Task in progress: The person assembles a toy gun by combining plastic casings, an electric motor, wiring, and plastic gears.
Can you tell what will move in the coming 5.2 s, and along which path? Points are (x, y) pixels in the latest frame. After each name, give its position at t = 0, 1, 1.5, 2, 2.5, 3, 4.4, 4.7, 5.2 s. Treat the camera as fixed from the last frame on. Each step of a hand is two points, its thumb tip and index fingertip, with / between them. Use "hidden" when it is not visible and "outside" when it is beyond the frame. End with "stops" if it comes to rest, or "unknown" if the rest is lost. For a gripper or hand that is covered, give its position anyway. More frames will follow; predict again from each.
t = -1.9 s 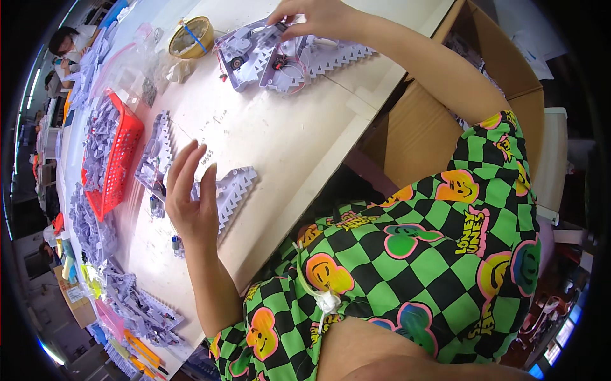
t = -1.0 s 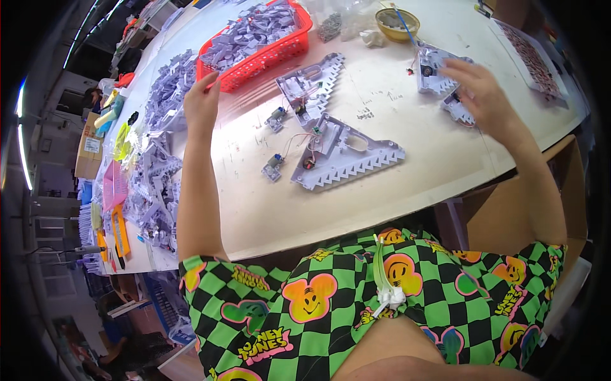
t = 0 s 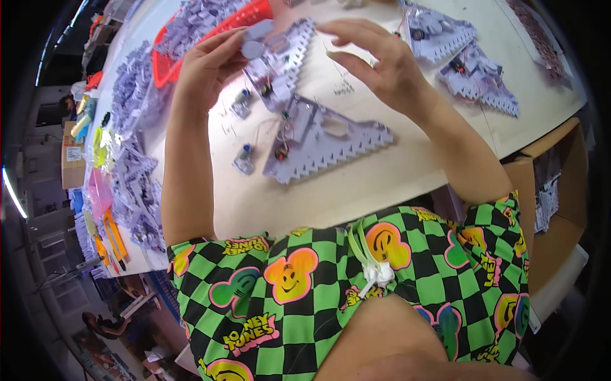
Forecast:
small motor in lilac gearbox housing: (242, 104) (245, 108) (231, 117) (230, 116) (226, 132) (221, 137) (224, 119) (229, 110) (229, 106)
small lilac plastic gearbox cover: (256, 39) (232, 111) (221, 118) (191, 117) (218, 132) (216, 137) (224, 115) (228, 106) (228, 102)
left hand: (240, 34)/(248, 28) (243, 127)/(228, 106) (232, 135)/(210, 110) (231, 135)/(215, 113) (230, 144)/(213, 124) (224, 153)/(210, 131) (232, 127)/(215, 106) (236, 122)/(222, 104) (235, 118)/(222, 99)
right hand: (340, 56)/(326, 32) (244, 100)/(237, 92) (226, 108)/(222, 102) (202, 108)/(198, 100) (228, 118)/(217, 112) (226, 128)/(215, 122) (231, 109)/(227, 102) (238, 96)/(237, 90) (240, 94)/(245, 94)

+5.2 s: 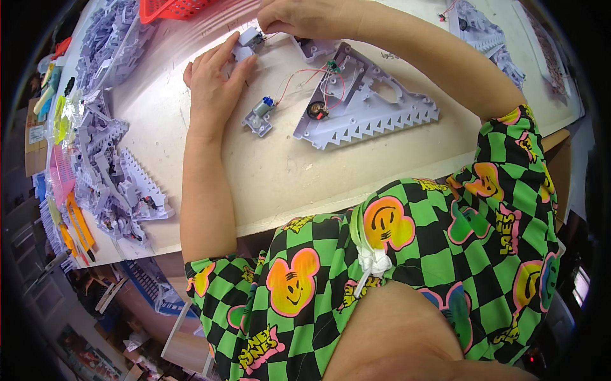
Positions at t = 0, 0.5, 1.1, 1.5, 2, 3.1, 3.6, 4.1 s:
small motor in lilac gearbox housing: (248, 45) (244, 43) (244, 53) (241, 50) (237, 54) (247, 31) stops
small lilac plastic gearbox cover: (247, 40) (242, 41) (242, 49) (241, 45) (238, 48) (243, 27) stops
left hand: (254, 61)/(238, 36) (249, 54)/(236, 34) (249, 61)/(231, 41) (248, 60)/(231, 43) (240, 75)/(222, 46) (248, 46)/(232, 12) (257, 42)/(244, 17) (248, 41)/(236, 22)
right hand: (270, 31)/(274, 32) (259, 34)/(268, 32) (264, 37)/(271, 34) (258, 41)/(255, 30) (250, 42)/(250, 32) (256, 18)/(259, 14) stops

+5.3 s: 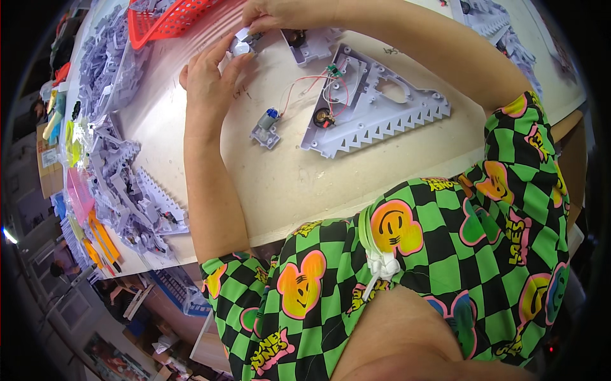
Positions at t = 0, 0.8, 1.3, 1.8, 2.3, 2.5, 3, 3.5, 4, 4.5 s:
small motor in lilac gearbox housing: (243, 45) (241, 48) (241, 51) (230, 37) (246, 40) (249, 35) (289, 21) (308, 8) outside outside
small lilac plastic gearbox cover: (242, 42) (240, 44) (243, 47) (228, 29) (245, 33) (245, 42) (277, 20) (297, 7) outside outside
left hand: (244, 56)/(231, 35) (246, 58)/(234, 37) (253, 64)/(234, 40) (233, 53)/(220, 33) (241, 50)/(236, 36) (224, 40)/(241, 37) (285, 41)/(261, 7) (298, 21)/outside outside outside
right hand: (256, 33)/(258, 27) (254, 35)/(256, 27) (246, 37)/(251, 22) (248, 36)/(245, 15) (261, 45)/(261, 26) (277, 34)/(256, 14) (314, 35)/(294, 9) (328, 18)/outside outside outside

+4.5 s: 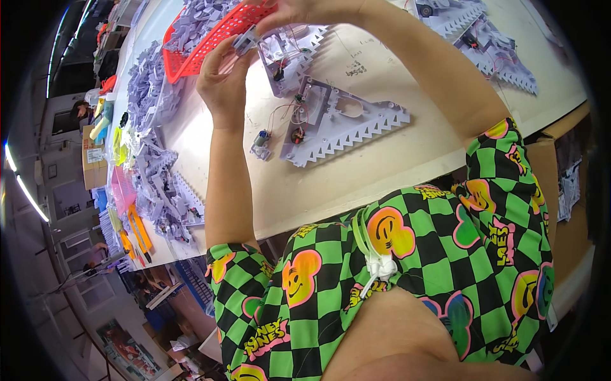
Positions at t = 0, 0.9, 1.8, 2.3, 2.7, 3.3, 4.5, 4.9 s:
small motor in lilac gearbox housing: (247, 41) (281, 43) stops
small lilac plastic gearbox cover: (243, 42) (275, 30) hidden hidden hidden hidden hidden hidden
small lilac plastic gearbox cover: hidden hidden hidden (242, 149) (258, 151) (259, 151) (265, 141) (265, 135)
left hand: (255, 50)/(240, 37) (191, 35)/(184, 26) (207, 51)/(213, 44) (232, 152)/(235, 136) (269, 166)/(248, 150) (270, 166)/(251, 150) (270, 154)/(255, 140) (271, 149)/(257, 136)
right hand: (263, 29)/(260, 15) (277, 3)/(277, 3) (241, 47)/(221, 33) (249, 138)/(242, 133) (264, 141)/(258, 135) (265, 144)/(260, 135) (271, 123)/(272, 115) (270, 121)/(270, 116)

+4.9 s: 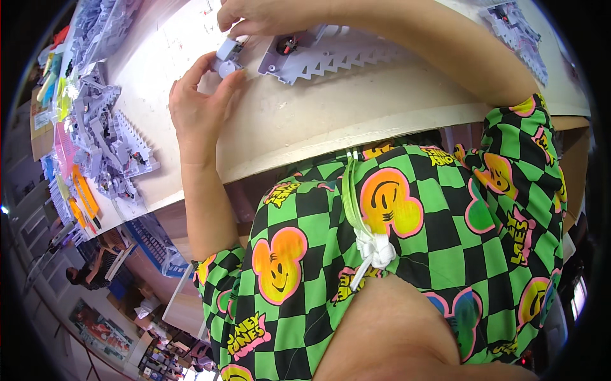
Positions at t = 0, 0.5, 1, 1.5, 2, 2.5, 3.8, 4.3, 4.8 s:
triangular lilac toy gun casing with wiring: (323, 55) (323, 55) (323, 55) (323, 55) (323, 55) (323, 55) (302, 56) (269, 65) (260, 81)
small motor in lilac gearbox housing: (226, 60) (220, 66) (228, 85) (217, 107) (212, 103) (219, 98) (300, 40) (244, 73) (242, 73)
small lilac plastic gearbox cover: (227, 55) (212, 65) (219, 86) (208, 106) (205, 102) (220, 107) (300, 34) (249, 66) (242, 66)
left hand: (235, 75)/(214, 58) (225, 88)/(197, 57) (237, 102)/(201, 81) (234, 131)/(183, 103) (236, 124)/(182, 99) (226, 116)/(207, 83) (237, 87)/(232, 66) (254, 91)/(224, 57) (229, 94)/(225, 77)
right hand: (239, 33)/(238, 29) (246, 67)/(219, 48) (251, 93)/(230, 66) (245, 116)/(207, 80) (245, 110)/(215, 81) (241, 107)/(214, 66) outside outside outside

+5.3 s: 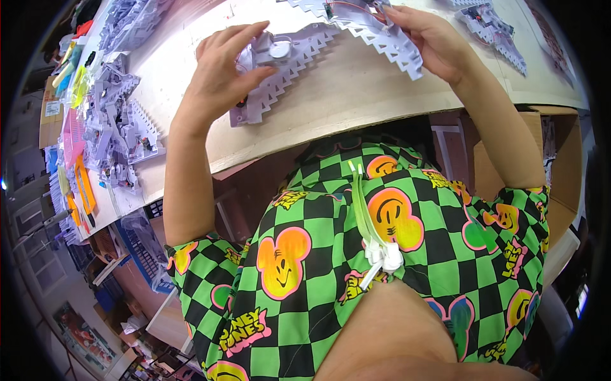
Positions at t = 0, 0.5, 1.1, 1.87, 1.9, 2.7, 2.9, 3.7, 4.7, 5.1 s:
triangular lilac toy gun casing with wiring: (277, 70) (256, 86) (254, 79) (337, 31) stops
triangular lilac toy gun casing with wiring: (370, 24) (321, 79) (300, 63) (439, 5) stops
small motor in lilac gearbox housing: hidden (326, 54) (310, 43) (433, 17) (433, 17) hidden hidden hidden hidden hidden
small motor in lilac gearbox housing: (269, 51) (246, 68) (246, 66) (372, 9) (372, 9) hidden hidden hidden hidden hidden
small lilac plastic gearbox cover: (277, 49) (252, 66) (254, 61) hidden hidden hidden hidden hidden hidden hidden
triangular lilac toy gun casing with wiring: (491, 30) (491, 30) (491, 30) (491, 30) (491, 30) (502, 41) (498, 46) (485, 16) (465, 0) outside
closed lilac motor gearbox: hidden hidden hidden hidden hidden hidden hidden (502, 30) (492, 43) (493, 42)
left hand: (262, 66)/(264, 27) (242, 111)/(233, 58) (282, 111)/(246, 75) (459, 129)/(476, 83) (481, 123)/(495, 78) outside (462, 1)/outside outside outside outside
right hand: (389, 13)/(375, 19) (345, 89)/(334, 84) (306, 69)/(310, 71) unknown

